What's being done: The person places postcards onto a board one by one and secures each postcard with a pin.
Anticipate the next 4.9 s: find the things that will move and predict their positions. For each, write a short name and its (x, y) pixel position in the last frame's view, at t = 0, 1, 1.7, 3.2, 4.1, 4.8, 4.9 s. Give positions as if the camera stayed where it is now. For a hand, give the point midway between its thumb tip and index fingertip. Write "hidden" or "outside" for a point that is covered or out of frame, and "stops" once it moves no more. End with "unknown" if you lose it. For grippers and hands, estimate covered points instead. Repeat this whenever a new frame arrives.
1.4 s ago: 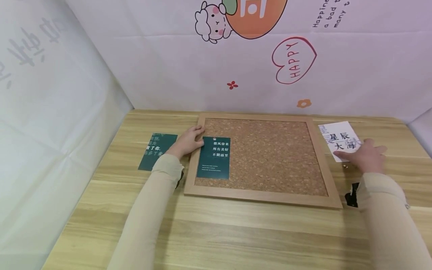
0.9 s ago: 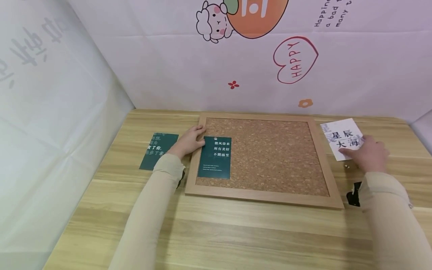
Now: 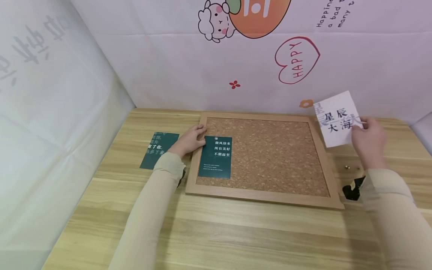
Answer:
white postcard with black Chinese characters: (339, 119) (289, 124) (270, 147) (257, 159) stops
left hand: (210, 132) (210, 133) (210, 133) (210, 132) (222, 136) (248, 146) (249, 147)
right hand: (361, 122) (306, 129) (285, 144) (268, 152) stops

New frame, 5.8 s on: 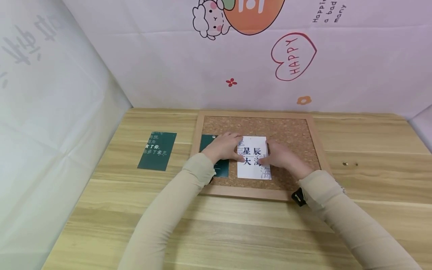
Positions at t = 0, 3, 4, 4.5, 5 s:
small metal pin: (356, 164) hidden (347, 150) (333, 140) (309, 131)

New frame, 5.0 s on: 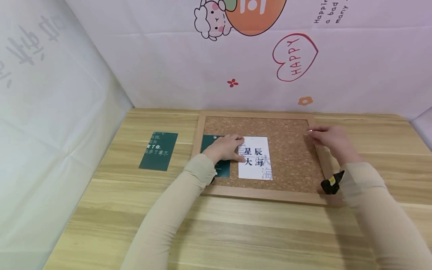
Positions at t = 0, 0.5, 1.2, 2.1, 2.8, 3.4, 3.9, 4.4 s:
small metal pin: (310, 131) (282, 132) (258, 136) (252, 139) stops
right hand: (312, 130) (285, 132) (264, 135) (256, 138) stops

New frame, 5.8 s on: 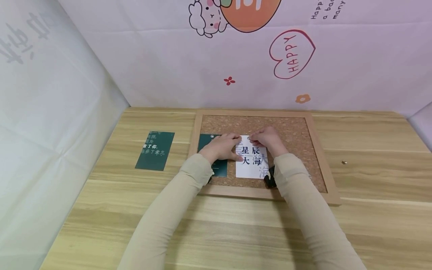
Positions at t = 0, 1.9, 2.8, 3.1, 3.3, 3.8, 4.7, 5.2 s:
right hand: (255, 138) (255, 139) (256, 139) (256, 140) (256, 139) (256, 140) (271, 134) (302, 132)

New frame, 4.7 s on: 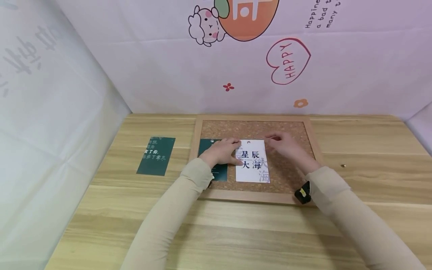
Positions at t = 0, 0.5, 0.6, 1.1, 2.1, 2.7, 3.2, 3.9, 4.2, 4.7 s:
right hand: (270, 138) (300, 136) (303, 136) (311, 142) stops

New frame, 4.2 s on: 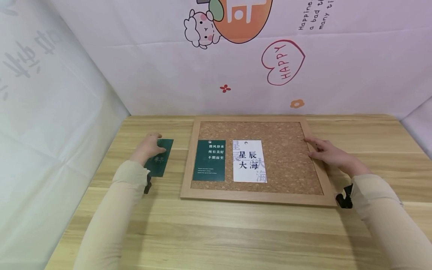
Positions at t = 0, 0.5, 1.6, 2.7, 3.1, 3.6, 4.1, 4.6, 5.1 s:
dark green postcard with faded lettering: (155, 157) (155, 157) (155, 156) (154, 155) (153, 155) (154, 152) (157, 147) (174, 140) (207, 139)
left hand: (167, 142) (161, 146) (159, 148) (157, 148) (156, 149) (154, 143) (150, 132) (168, 124) (201, 123)

